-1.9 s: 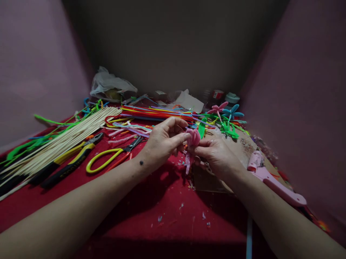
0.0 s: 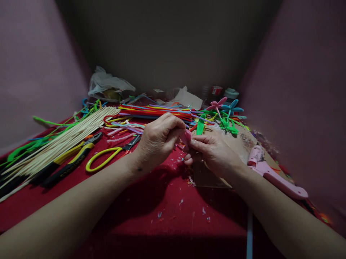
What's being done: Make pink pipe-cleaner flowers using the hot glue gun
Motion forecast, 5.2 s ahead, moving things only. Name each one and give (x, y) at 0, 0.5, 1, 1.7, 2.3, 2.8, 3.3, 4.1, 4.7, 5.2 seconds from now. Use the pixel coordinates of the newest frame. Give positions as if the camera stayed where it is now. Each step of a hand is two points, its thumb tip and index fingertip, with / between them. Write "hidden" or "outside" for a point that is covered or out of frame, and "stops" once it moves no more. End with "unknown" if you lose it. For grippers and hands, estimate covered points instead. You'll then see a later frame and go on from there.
pink pipe-cleaner petal bundle: (187, 137) (188, 139) (188, 137) (193, 131) (194, 133) (193, 132) (213, 129) (198, 128) (192, 132) (192, 132)
left hand: (180, 131)/(186, 135) (183, 133)/(187, 137) (186, 133)/(187, 129) (190, 139)/(190, 130) (187, 137)/(189, 135) (190, 135)/(187, 125) (190, 131)/(187, 131) (191, 133)/(187, 134) (194, 136)/(192, 141) (190, 138)/(193, 140)
right hand: (185, 140)/(187, 147) (186, 145)/(189, 153) (188, 142)/(188, 151) (203, 135)/(194, 136) (204, 136)/(193, 134) (200, 136)/(192, 140) (213, 141)/(205, 145) (194, 136)/(189, 138) (192, 135)/(196, 140) (192, 134)/(196, 140)

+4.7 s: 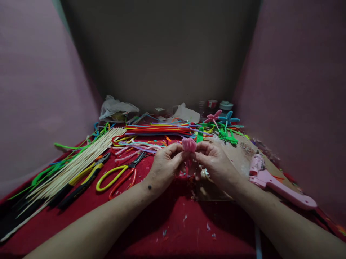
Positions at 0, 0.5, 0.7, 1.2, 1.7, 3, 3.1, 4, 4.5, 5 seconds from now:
pink pipe-cleaner petal bundle: (189, 147) (189, 147) (189, 146) (189, 148) (190, 148) (186, 154) (186, 154) (193, 150) (193, 152) (191, 152)
left hand: (191, 151)/(191, 155) (189, 153)/(191, 154) (189, 152)/(189, 154) (187, 154)/(187, 157) (186, 153)/(188, 156) (181, 149)/(184, 152) (181, 149)/(184, 153) (180, 160)/(191, 161) (178, 165)/(190, 165) (178, 161)/(189, 162)
right hand: (189, 151)/(194, 154) (189, 150)/(194, 154) (187, 151)/(194, 154) (190, 156)/(190, 155) (188, 154)/(183, 159) (188, 158)/(183, 166) (186, 157)/(183, 167) (204, 150)/(191, 145) (207, 152)/(196, 144) (205, 153)/(194, 145)

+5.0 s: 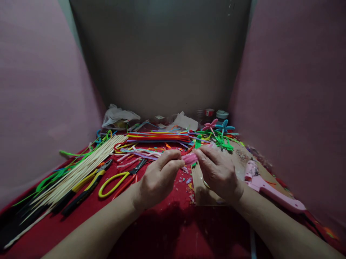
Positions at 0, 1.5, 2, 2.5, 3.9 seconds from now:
pink pipe-cleaner petal bundle: (190, 159) (222, 159) (222, 155) stops
scissors with yellow and red handles: (126, 178) (126, 179) (141, 181) (164, 183) (190, 196)
left hand: (178, 167)/(187, 167) (125, 179)/(124, 181) unknown
right hand: (202, 160)/(192, 152) (222, 171)/(219, 179) (221, 167)/(221, 173) (222, 165)/(220, 171) (217, 169)/(216, 175)

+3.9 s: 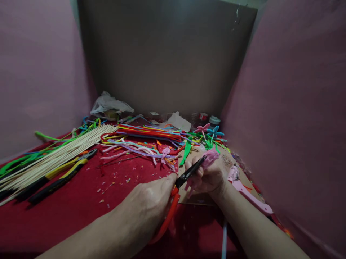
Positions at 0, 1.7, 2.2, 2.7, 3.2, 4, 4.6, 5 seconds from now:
pink pipe-cleaner petal bundle: (210, 158) (207, 161) (205, 165) (201, 162) (184, 154) (180, 156) (180, 161) (178, 162)
scissors with yellow and red handles: (174, 191) (174, 193) (156, 172) (132, 173) (110, 173) stops
left hand: (182, 195)/(184, 194) (172, 202)/(183, 197) (149, 181)/(162, 164) unknown
right hand: (203, 170)/(201, 175) (200, 173)/(197, 179) (201, 174)/(197, 182) (200, 171)/(194, 175) (180, 159)/(176, 161) (189, 158)/(178, 151) (190, 158)/(180, 151) (188, 160)/(177, 151)

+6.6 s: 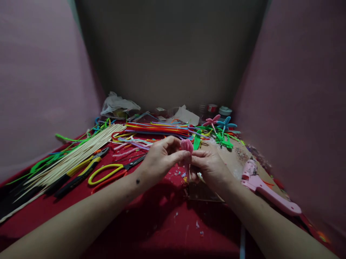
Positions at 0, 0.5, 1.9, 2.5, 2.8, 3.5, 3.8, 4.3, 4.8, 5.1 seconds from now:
pink pipe-cleaner petal bundle: (187, 147) (187, 147) (184, 152) (184, 155) (184, 155) (183, 160) (182, 161) (181, 160) (204, 140) (204, 143)
left hand: (189, 152)/(185, 148) (189, 153)/(189, 154) (183, 146)/(184, 142) (182, 148)/(185, 151) (182, 149)/(184, 153) (183, 155)/(182, 159) (182, 156)/(181, 160) (180, 153)/(180, 157) (170, 143)/(169, 145) (175, 151)/(170, 157)
right hand: (185, 155)/(179, 163) (188, 151)/(189, 155) (184, 160)/(186, 161) (182, 162)/(185, 160) (181, 160)/(184, 160) (181, 164)/(185, 165) (180, 165)/(184, 166) (179, 168)/(178, 169) (197, 146)/(197, 148) (196, 149)/(196, 148)

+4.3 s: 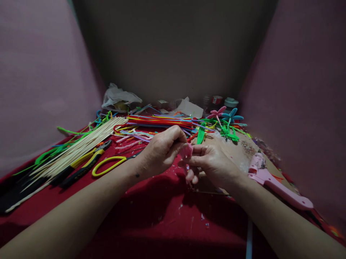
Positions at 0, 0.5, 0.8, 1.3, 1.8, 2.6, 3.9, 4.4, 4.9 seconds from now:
pink pipe-cleaner petal bundle: (186, 152) (210, 132) (209, 134) (206, 136) (204, 137) (202, 136) (208, 138) stops
light pink pipe-cleaner petal piece: hidden (177, 142) (179, 140) (180, 134) (198, 133) (198, 137) (184, 155) (184, 156) (186, 155)
left hand: (184, 145)/(184, 148) (173, 135)/(173, 137) (178, 144)/(173, 150) (175, 138)/(173, 144) (194, 141)/(188, 148) (196, 146)/(195, 151) (149, 137)/(149, 140) (132, 149)/(130, 154) (131, 145)/(133, 145)
right hand: (183, 161)/(182, 161) (203, 138)/(202, 139) (201, 141)/(201, 140) (199, 143)/(197, 142) (195, 146)/(195, 146) (194, 150)/(193, 146) (199, 146)/(200, 140) (197, 148)/(198, 143) (198, 149)/(196, 142)

